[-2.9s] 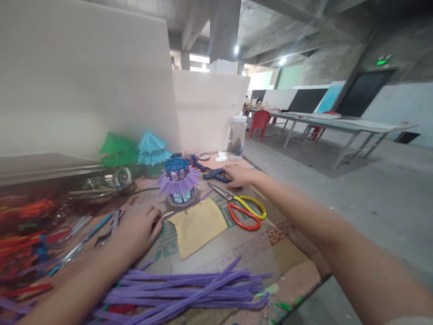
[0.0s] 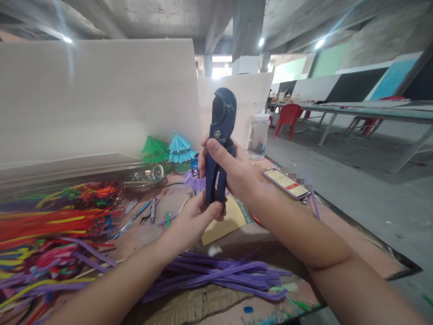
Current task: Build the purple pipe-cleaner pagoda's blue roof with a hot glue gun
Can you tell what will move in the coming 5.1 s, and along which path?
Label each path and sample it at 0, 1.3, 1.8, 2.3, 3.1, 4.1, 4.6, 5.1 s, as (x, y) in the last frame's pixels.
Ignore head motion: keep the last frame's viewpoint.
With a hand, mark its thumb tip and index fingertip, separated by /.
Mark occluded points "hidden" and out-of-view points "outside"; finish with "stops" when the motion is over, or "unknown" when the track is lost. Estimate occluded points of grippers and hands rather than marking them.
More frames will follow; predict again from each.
dark blue pipe cutter: (219, 149) (240, 167) (244, 171) stops
blue hot glue gun: (217, 162) (217, 162) (217, 162) (217, 162) (217, 162) hidden (236, 139) (228, 154)
short wooden stick: (183, 205) (183, 205) (183, 205) (181, 202) (164, 177) (158, 138) (166, 142) (180, 146)
left hand: (224, 201)/(221, 208) (177, 198)/(178, 201) (178, 210)/(178, 212) (174, 210)/(178, 212) (168, 185)/(172, 185) (167, 140)/(163, 140) (172, 143)/(172, 151) (182, 147)/(181, 155)
right hand: (206, 138)/(206, 146) (241, 177)/(242, 172) (243, 169)/(247, 168) (231, 162)/(233, 161) (229, 165)/(231, 167) unknown

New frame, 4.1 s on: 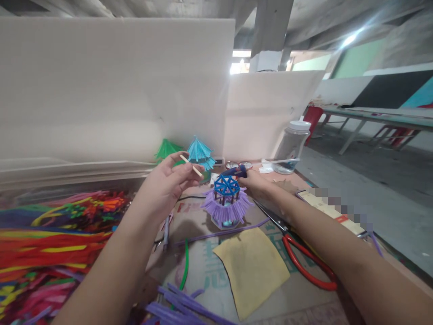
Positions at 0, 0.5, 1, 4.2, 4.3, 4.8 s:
blue hot glue gun: hidden (282, 159) (282, 187) (255, 163) (244, 165) (232, 171)
short wooden stick: (192, 166) (203, 171) (218, 175) (187, 159) (189, 160) (192, 162)
left hand: (199, 163)/(189, 156) (205, 165)/(199, 171) (216, 169)/(210, 176) (185, 154)/(184, 161) (186, 156)/(185, 162) (189, 158)/(187, 163)

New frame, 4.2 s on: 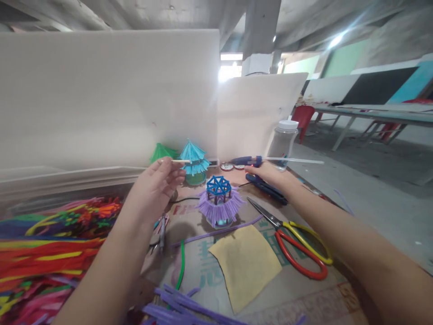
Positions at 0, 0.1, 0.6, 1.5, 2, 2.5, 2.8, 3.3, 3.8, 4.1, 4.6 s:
blue hot glue gun: (247, 162) (237, 165) (226, 172) stops
short wooden stick: (178, 162) (180, 162) (182, 164) (197, 175) (214, 160) (216, 169) (231, 179) (233, 182) (232, 183) stops
purple pagoda with blue roof frame: (220, 202) (220, 202) (220, 202) (220, 202) (220, 202) (221, 200) (228, 203) stops
left hand: (174, 157)/(175, 164) (176, 158)/(177, 165) (179, 160)/(178, 165) (200, 176)/(201, 180) (208, 186)/(197, 166) (225, 202)/(219, 177) (232, 210)/(224, 182) stops
right hand: (243, 168)/(247, 171) (236, 171)/(242, 172) (224, 181)/(228, 179) (203, 176)/(197, 172) (213, 165)/(206, 159) (215, 161)/(218, 163) (231, 170)/(234, 173) (234, 175)/(234, 179) (233, 177)/(234, 181) (232, 177)/(232, 181) (231, 179)/(230, 182)

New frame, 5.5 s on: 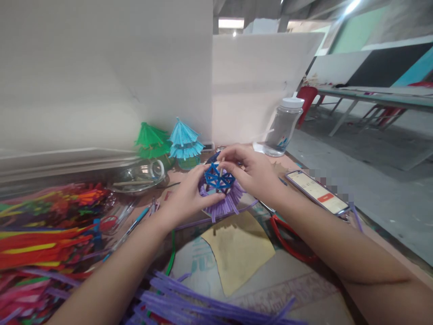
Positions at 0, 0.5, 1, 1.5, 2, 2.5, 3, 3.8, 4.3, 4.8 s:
short wooden stick: (219, 169) (217, 160) (213, 156) (211, 156) (207, 158) (208, 160) (211, 160) (213, 162) (213, 162) (207, 163)
purple pagoda with blue roof frame: (221, 190) (218, 188) (214, 185) (213, 187) (210, 189) (209, 189) (212, 189) (214, 190) (214, 191) (209, 197)
left hand: (225, 194)/(219, 168) (222, 190)/(214, 165) (204, 173)/(200, 158) (204, 173)/(208, 170) (198, 171)/(198, 175) (185, 159)/(179, 157) (217, 196)/(204, 151) (218, 193)/(204, 151) (211, 185)/(202, 154) (200, 166)/(199, 168)
right hand: (221, 163)/(218, 162) (228, 150)/(223, 137) (231, 156)/(225, 155) (225, 174)/(217, 174) (219, 182)/(217, 179) (226, 172)/(222, 171) (217, 170)/(212, 170) (257, 122)/(261, 134) (396, 73)/(385, 64) unknown

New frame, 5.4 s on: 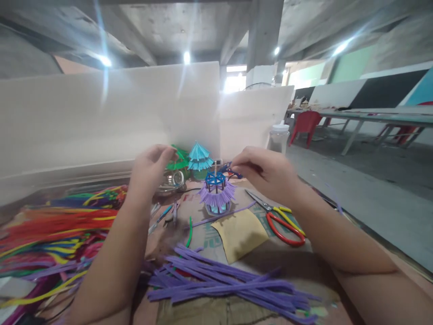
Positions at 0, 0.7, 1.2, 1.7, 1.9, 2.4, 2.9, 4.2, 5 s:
left hand: (176, 151)/(177, 156) (218, 190)/(212, 196) (163, 157)/(160, 178) (197, 214)/(199, 207) (203, 211)/(203, 205) (187, 188)/(182, 190) unknown
right hand: (236, 167)/(234, 173) (214, 201)/(213, 196) (258, 160)/(255, 162) (249, 183)/(246, 181) (247, 185)/(242, 181) (245, 187)/(242, 181) (242, 187)/(240, 185) (245, 186)/(242, 183) (200, 209)/(188, 189)

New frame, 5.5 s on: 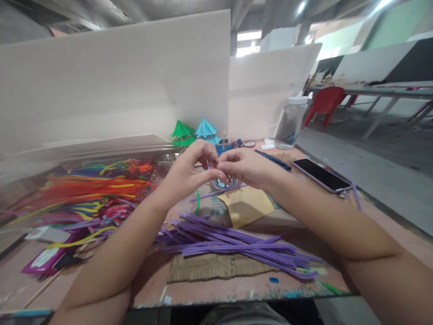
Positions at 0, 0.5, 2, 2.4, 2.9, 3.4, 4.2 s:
left hand: (227, 174)/(217, 164) (205, 162)/(201, 171) (218, 162)/(218, 158) (200, 146)/(203, 154) (218, 162)/(206, 162) (225, 165)/(217, 166) (219, 174)/(207, 151)
right hand: (214, 167)/(220, 174) (242, 126)/(246, 134) (213, 159)/(216, 162) (222, 147)/(218, 150) (224, 154)/(213, 146) (222, 159)/(222, 163) (249, 146)/(245, 148)

